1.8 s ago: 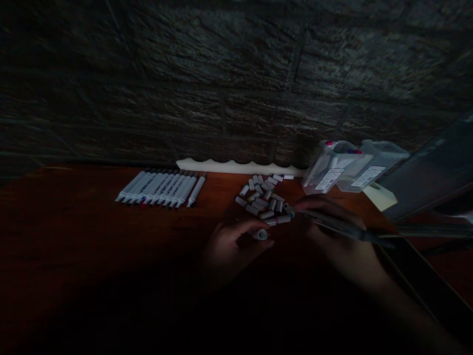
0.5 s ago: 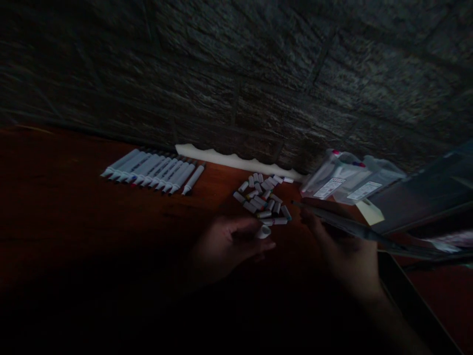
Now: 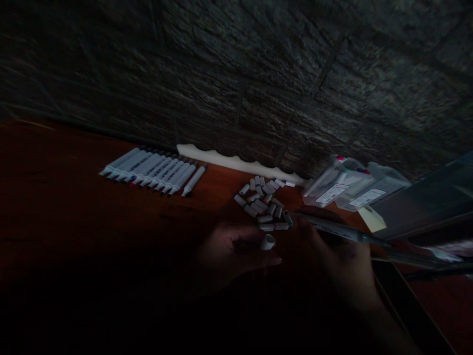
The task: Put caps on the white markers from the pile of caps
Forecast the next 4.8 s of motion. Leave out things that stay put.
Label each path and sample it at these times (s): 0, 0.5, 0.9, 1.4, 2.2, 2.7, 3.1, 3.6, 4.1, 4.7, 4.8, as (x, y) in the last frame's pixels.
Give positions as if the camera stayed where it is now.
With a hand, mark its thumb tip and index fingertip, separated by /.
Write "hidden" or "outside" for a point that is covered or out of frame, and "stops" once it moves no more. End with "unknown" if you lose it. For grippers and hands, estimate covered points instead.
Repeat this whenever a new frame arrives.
white dual-tip marker: (337, 229) (334, 221) (329, 213) (332, 215) (358, 223) (341, 256) (326, 258) (348, 232) (320, 258) (355, 235) (355, 237)
white marker cap: (268, 242) (266, 241) (259, 232) (254, 226) (258, 230) (264, 239) (264, 239) (262, 237) (261, 240) (261, 238) (261, 235)
left hand: (280, 262)/(273, 253) (278, 259)/(271, 252) (269, 243)/(264, 229) (261, 236)/(258, 227) (265, 241)/(265, 228) (270, 248)/(276, 237) (270, 245)/(277, 240) (271, 249)/(271, 242) (270, 247)/(270, 242) (271, 247)/(265, 241) (272, 248)/(265, 241)
right hand: (301, 225)/(300, 213) (303, 222)/(306, 207) (314, 218)/(308, 213) (327, 223)/(313, 196) (336, 256)/(314, 212) (295, 253)/(290, 245) (293, 255)/(286, 241) (312, 231)/(307, 226) (288, 255)/(284, 242) (315, 229)/(309, 223) (314, 232)/(308, 225)

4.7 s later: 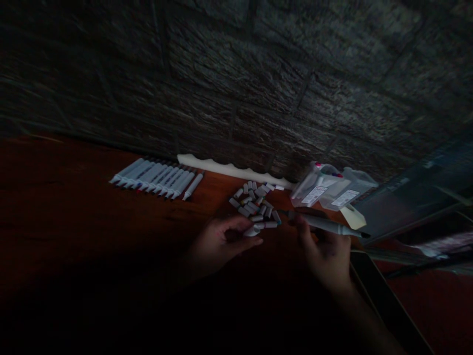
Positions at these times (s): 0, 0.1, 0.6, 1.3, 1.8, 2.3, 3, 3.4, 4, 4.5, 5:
white dual-tip marker: (325, 225) (324, 226) (314, 225) (318, 221) (312, 223) (305, 227) (305, 233) (309, 234) (311, 240) (315, 227) (317, 224)
white marker cap: (251, 232) (252, 229) (254, 243) (246, 222) (246, 226) stops
left hand: (260, 239)/(255, 234) (260, 240)/(256, 234) (262, 254)/(261, 245) (250, 228)/(250, 218) (249, 231)/(251, 222) (250, 231)/(253, 224) (249, 231)/(251, 224) (249, 230)/(252, 224) (249, 230)/(250, 223) (252, 232)/(253, 224) (252, 233)/(253, 224)
right hand: (295, 222)/(291, 218) (294, 225)/(290, 220) (296, 223)/(292, 214) (309, 228)/(293, 227) (299, 240)/(294, 226) (295, 242)/(295, 215) (294, 246)/(292, 213) (300, 246)/(297, 216) (308, 244)/(302, 242) (312, 211)/(311, 230) (317, 203)/(315, 225)

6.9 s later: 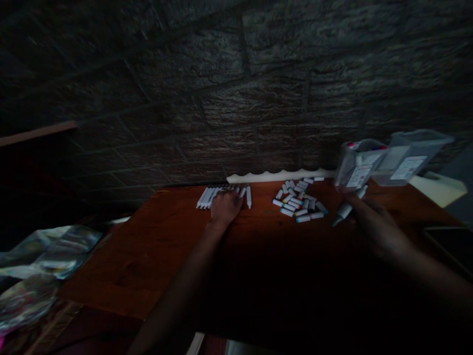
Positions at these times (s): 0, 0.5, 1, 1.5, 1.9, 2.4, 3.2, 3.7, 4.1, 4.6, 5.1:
white dual-tip marker: hidden (341, 207) (342, 219) (358, 224) (360, 217) (362, 211) (363, 206) (350, 216) (352, 215) (352, 218) (348, 228)
white dual-tip marker: (242, 195) (255, 198) (308, 208) (351, 224) (362, 219) (354, 210) (364, 204) (358, 213) (360, 209) (353, 212) (350, 222)
white dual-tip marker: hidden (246, 196) (299, 209) (298, 233) (294, 206) (284, 200) (289, 216) (291, 223) (291, 221) (285, 214) (266, 215)
left hand: (241, 199)/(238, 199) (248, 205)/(246, 207) (288, 211)/(292, 212) (303, 227)/(303, 225) (290, 213)/(290, 204) (284, 206)/(285, 198) (293, 222)/(291, 208) (296, 231)/(299, 216) (297, 230)/(298, 215) (290, 218)/(289, 209) (273, 209)/(264, 204)

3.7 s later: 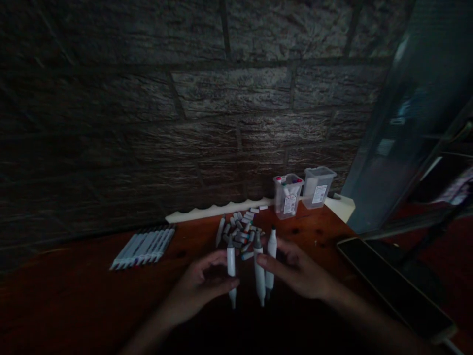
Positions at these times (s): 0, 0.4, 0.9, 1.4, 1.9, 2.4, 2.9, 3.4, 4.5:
white dual-tip marker: (271, 262) (272, 261) (274, 262) (287, 263) stops
white dual-tip marker: (259, 270) (260, 268) (261, 268) (284, 255) (291, 245) (286, 235) (290, 243) (285, 259) (286, 232)
white dual-tip marker: (231, 272) (232, 270) (226, 261) (212, 261) (212, 255) stops
left hand: (238, 280)/(242, 259) (238, 280)/(241, 258) (232, 265)/(233, 251) (219, 253)/(212, 247) (253, 262)/(256, 253) (247, 273)/(247, 259) (249, 272)/(248, 261) (249, 273)/(249, 263) (241, 268)/(241, 257)
right hand: (260, 261)/(251, 259) (260, 261)/(253, 258) (262, 254)/(253, 258) (269, 246)/(276, 248) (275, 234)/(281, 246) (271, 246)/(266, 238) (263, 258)/(263, 250) (263, 270)/(255, 260) (268, 243)/(267, 235)

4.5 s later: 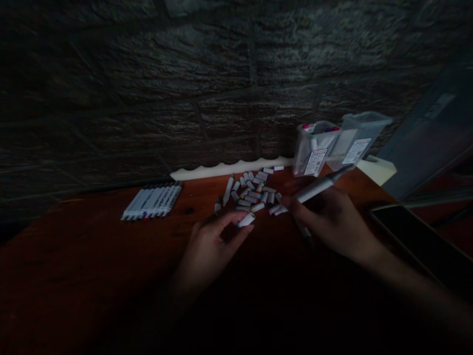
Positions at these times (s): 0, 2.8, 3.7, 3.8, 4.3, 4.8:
white dual-tip marker: (303, 231) hidden (295, 213) (294, 213) (292, 217) (292, 217)
white dual-tip marker: (312, 190) hidden (251, 232) stops
left hand: (250, 228)/(251, 217) (249, 234)/(250, 234) (205, 199)/(206, 197) (188, 197)/(190, 195) (151, 202)/(153, 207) unknown

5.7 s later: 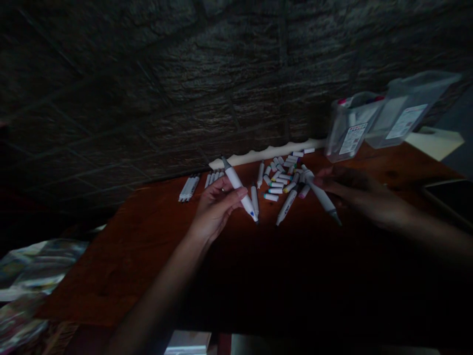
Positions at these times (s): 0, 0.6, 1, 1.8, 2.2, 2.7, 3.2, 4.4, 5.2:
white dual-tip marker: (321, 195) (323, 197) (323, 197) (323, 194) (322, 192) (318, 192) (319, 188) (320, 187) (330, 189)
white dual-tip marker: (239, 189) (176, 179) hidden hidden hidden hidden hidden hidden hidden
white dual-tip marker: hidden hidden hidden hidden (217, 170) (249, 192) (253, 199) (251, 198) (248, 195)
left hand: (246, 191)/(240, 185) (183, 180)/(181, 181) (195, 190)/(196, 189) (216, 192)/(216, 193) (215, 177)/(222, 179) (252, 204)/(253, 201) (260, 215)/(261, 204) (259, 214)/(257, 197) (257, 207)/(255, 197)
right hand: (318, 182)/(315, 183) (318, 183)/(314, 184) (321, 183)/(316, 185) (319, 182)/(314, 183) (318, 181)/(314, 181) (318, 186)/(308, 179) (319, 187)/(307, 181) (317, 189)/(312, 184) (324, 188)/(328, 170)

